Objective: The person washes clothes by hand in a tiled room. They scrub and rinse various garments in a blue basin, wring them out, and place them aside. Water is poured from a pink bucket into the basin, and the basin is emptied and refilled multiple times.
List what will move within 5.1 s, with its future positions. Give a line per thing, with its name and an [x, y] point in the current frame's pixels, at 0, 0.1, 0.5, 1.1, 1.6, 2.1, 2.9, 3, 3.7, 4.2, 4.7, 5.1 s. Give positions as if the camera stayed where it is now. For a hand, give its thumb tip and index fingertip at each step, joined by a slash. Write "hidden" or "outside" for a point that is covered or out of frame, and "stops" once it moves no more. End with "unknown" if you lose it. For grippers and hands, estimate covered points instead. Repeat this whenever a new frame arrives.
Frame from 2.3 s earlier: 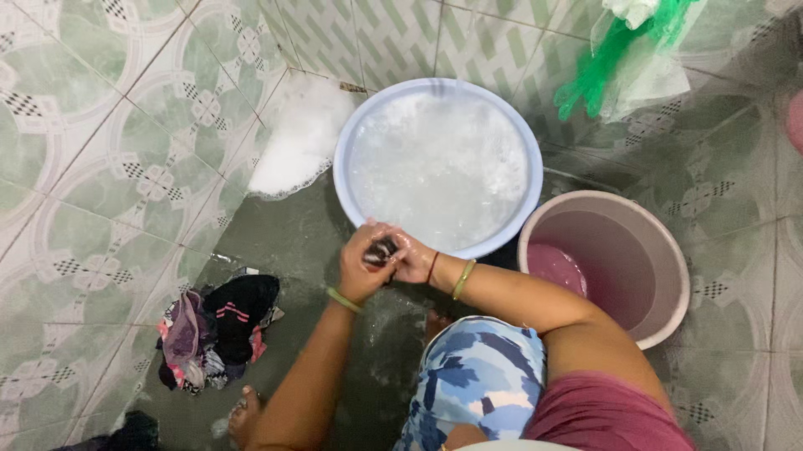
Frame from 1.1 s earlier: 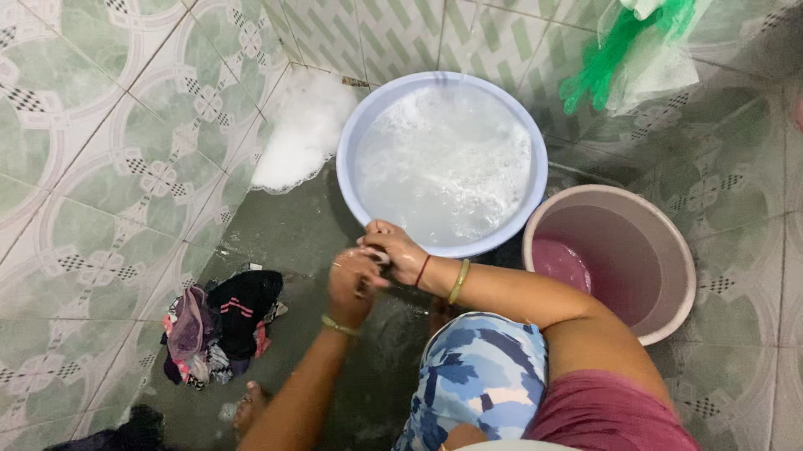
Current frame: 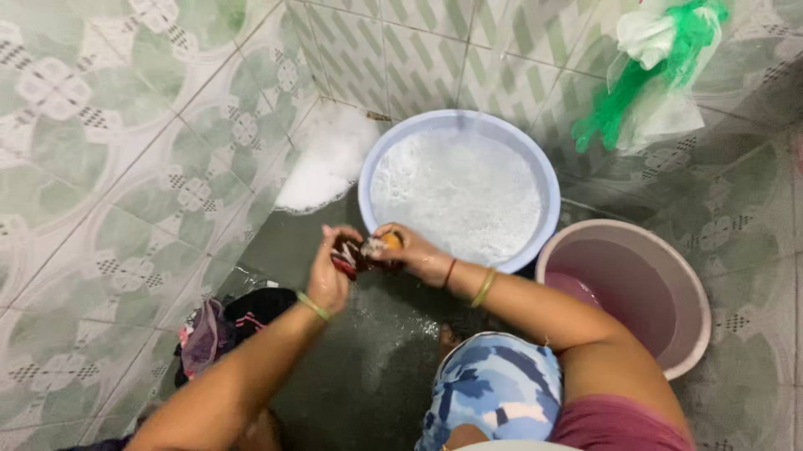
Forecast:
small brown patterned garment: [364, 252] [378, 244] [555, 277] outside outside hidden hidden hidden hidden hidden hidden hidden
light blue plastic basin: [459, 192] [459, 192] [459, 192] [459, 192] [459, 192] [459, 192] [463, 176] [465, 177] [437, 182] [430, 180] [414, 182] [407, 184]
left hand: [325, 231]/[347, 239] [305, 220]/[321, 215] [263, 255]/[255, 250] [360, 284]/[345, 266] [355, 258]/[338, 230] [397, 226]/[359, 219] [413, 223]/[411, 218] [414, 226]/[413, 222] [381, 238]/[380, 238] [373, 243]/[379, 239] [365, 247]/[373, 244] [361, 250]/[362, 247]
right hand: [371, 254]/[375, 235] [394, 237]/[391, 222] [546, 264]/[553, 239] outside [583, 383]/[577, 374] [553, 156]/[557, 140] [535, 153]/[551, 164] [537, 148]/[555, 162] [523, 143]/[545, 154] [510, 143]/[535, 148] [484, 140]/[507, 146] [475, 139]/[493, 139]

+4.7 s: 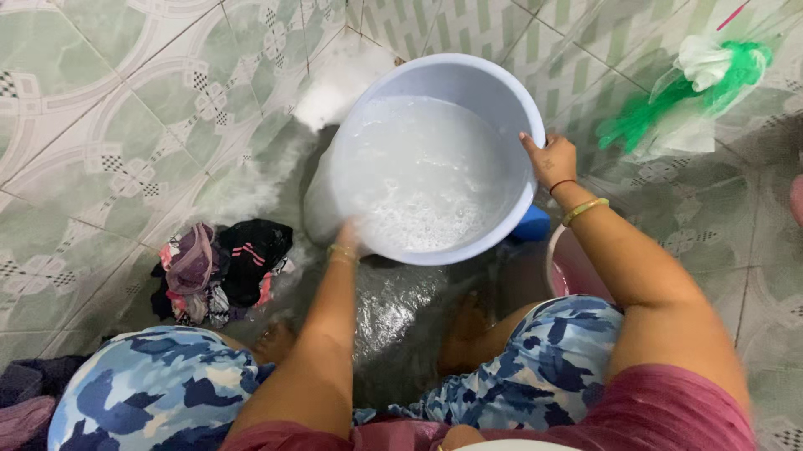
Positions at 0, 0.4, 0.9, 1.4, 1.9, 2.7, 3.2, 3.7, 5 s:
light blue plastic basin: [438, 159] [431, 159] [428, 160] [428, 160] [420, 161] [405, 170] [399, 174] [389, 181] [397, 205]
left hand: [363, 212]/[367, 212] [358, 215]/[355, 212] [354, 214]/[347, 210] [356, 215]/[353, 212] [356, 228]/[345, 223] [367, 242]/[357, 254] [373, 247]/[351, 247] [348, 279]/[327, 263] [357, 232]/[330, 205]
right hand: [521, 136]/[537, 149] [514, 133]/[528, 138] [511, 133]/[525, 138] [508, 131]/[522, 135] [496, 124]/[512, 125] [468, 125]/[484, 122] [454, 126]/[471, 126] [434, 135]/[452, 131] [427, 165]/[446, 156]

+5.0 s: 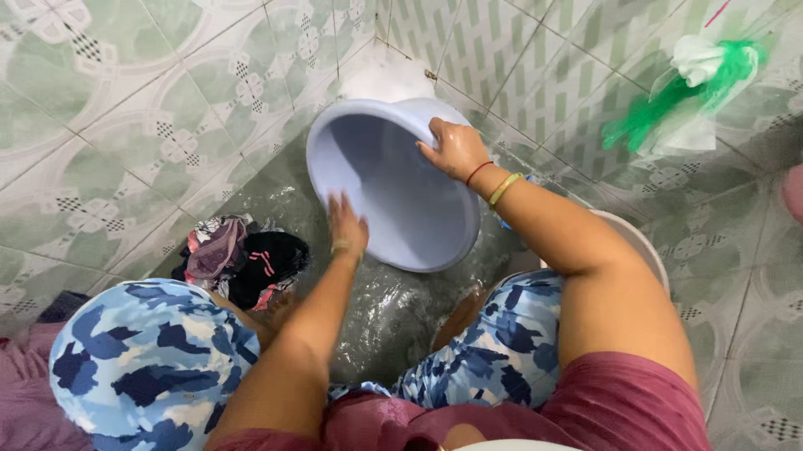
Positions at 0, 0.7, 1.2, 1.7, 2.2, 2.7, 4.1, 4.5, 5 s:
light blue plastic basin: [394, 184] [392, 196] [370, 195] [369, 193] [390, 189] [446, 158] [437, 171] [414, 167] [425, 151]
left hand: [362, 215]/[340, 190] [322, 173]/[367, 138] [309, 193]/[339, 181] [311, 198]/[336, 190] [340, 196]/[363, 149] [338, 219]/[352, 182] [328, 219]/[339, 180] stops
right hand: [419, 146]/[437, 139] [407, 183]/[421, 170] [390, 217]/[398, 202] [390, 220]/[396, 204] [421, 181]/[424, 162] [523, 149]/[541, 135] [467, 143]/[476, 117] [413, 169]/[416, 140] [486, 122]/[499, 102]

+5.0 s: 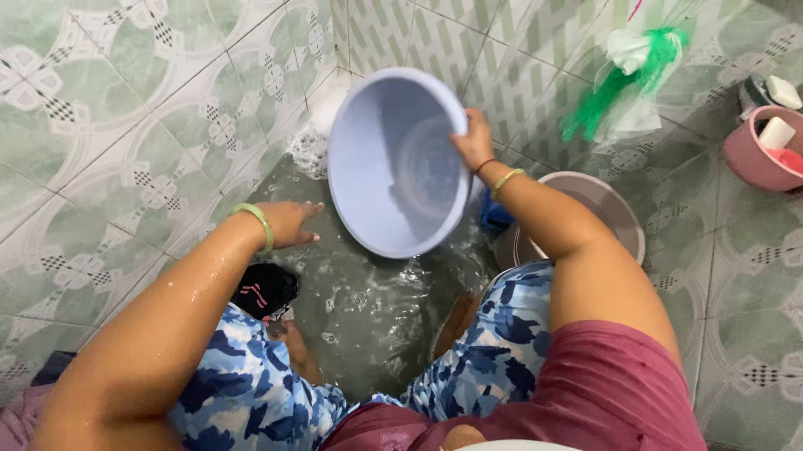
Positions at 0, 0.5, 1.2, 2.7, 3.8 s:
light blue plastic basin: [400, 163] [453, 166] [431, 167] stops
pink plastic bucket: [577, 223] [577, 223] [583, 239] [334, 49] [261, 77]
left hand: [313, 239]/[320, 203] [311, 239]/[316, 202] [313, 235]/[321, 196] [242, 108]/[261, 132] [195, 161]/[213, 168]
right hand: [454, 133]/[463, 114] [525, 178]/[536, 174] [574, 209]/[585, 197] outside/[438, 11] [349, 24]/[340, 24]

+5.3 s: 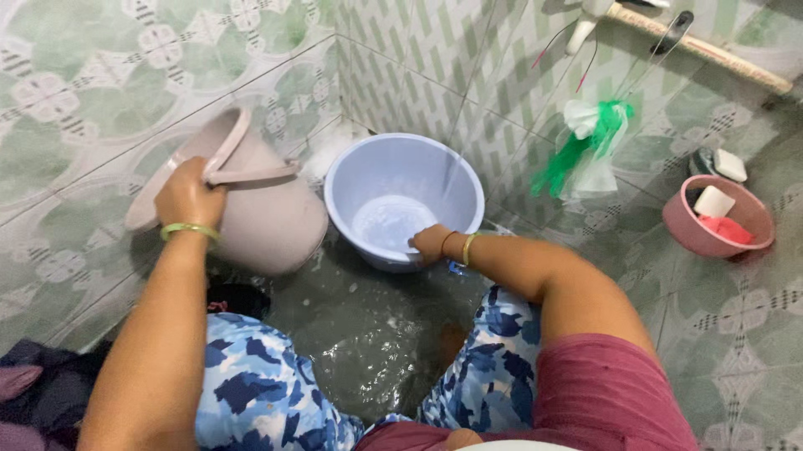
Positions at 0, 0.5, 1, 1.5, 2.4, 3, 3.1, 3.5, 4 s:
light blue plastic basin: [404, 200] [421, 201] [439, 204] stops
pink plastic bucket: [238, 198] [237, 210] [273, 175] [428, 129] [446, 200] [457, 209] [458, 208] [460, 201] [452, 199]
left hand: [222, 179]/[210, 169] [234, 182]/[221, 172] [282, 181]/[292, 172] [333, 181]/[345, 144] [342, 209]/[344, 185] [339, 213]/[339, 189] [339, 214]/[339, 190] [339, 216]/[341, 193] [336, 221]/[335, 199]
right hand: [421, 265]/[417, 249] [470, 253]/[464, 249] [419, 210]/[407, 172] [434, 187]/[427, 179] [457, 246]/[448, 238] [472, 257]/[466, 253] [478, 256]/[470, 253] [458, 249]/[453, 237] [466, 237]/[465, 232]

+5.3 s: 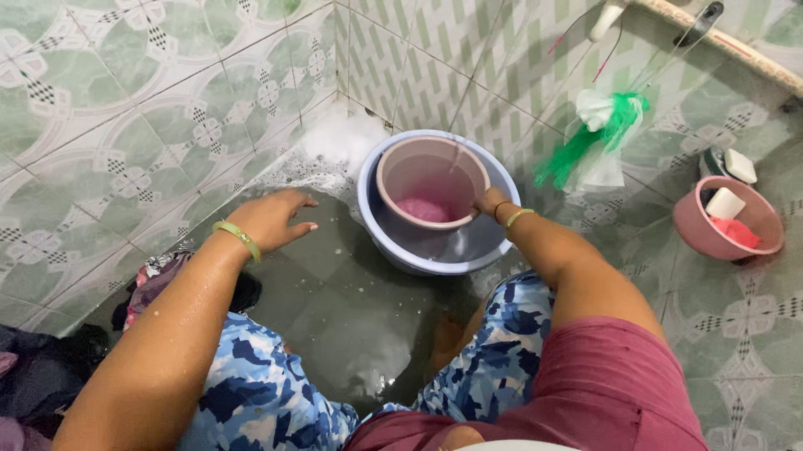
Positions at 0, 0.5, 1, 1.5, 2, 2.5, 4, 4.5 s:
pink plastic bucket: [432, 188] [429, 182] [379, 150] [354, 83] [400, 125] [434, 188] stops
left hand: [314, 229]/[313, 205] [338, 233]/[335, 213] [344, 201]/[346, 207] [338, 194]/[337, 180] [346, 178]/[347, 174] [325, 187]/[322, 174] [198, 256]/[186, 241] [187, 276]/[155, 264]
right hand: [471, 202]/[480, 201] [462, 156]/[470, 153] [406, 158]/[414, 144] [373, 163]/[369, 155] [449, 111]/[458, 99] [472, 156]/[474, 161] [338, 207]/[334, 182] [358, 209]/[347, 188]

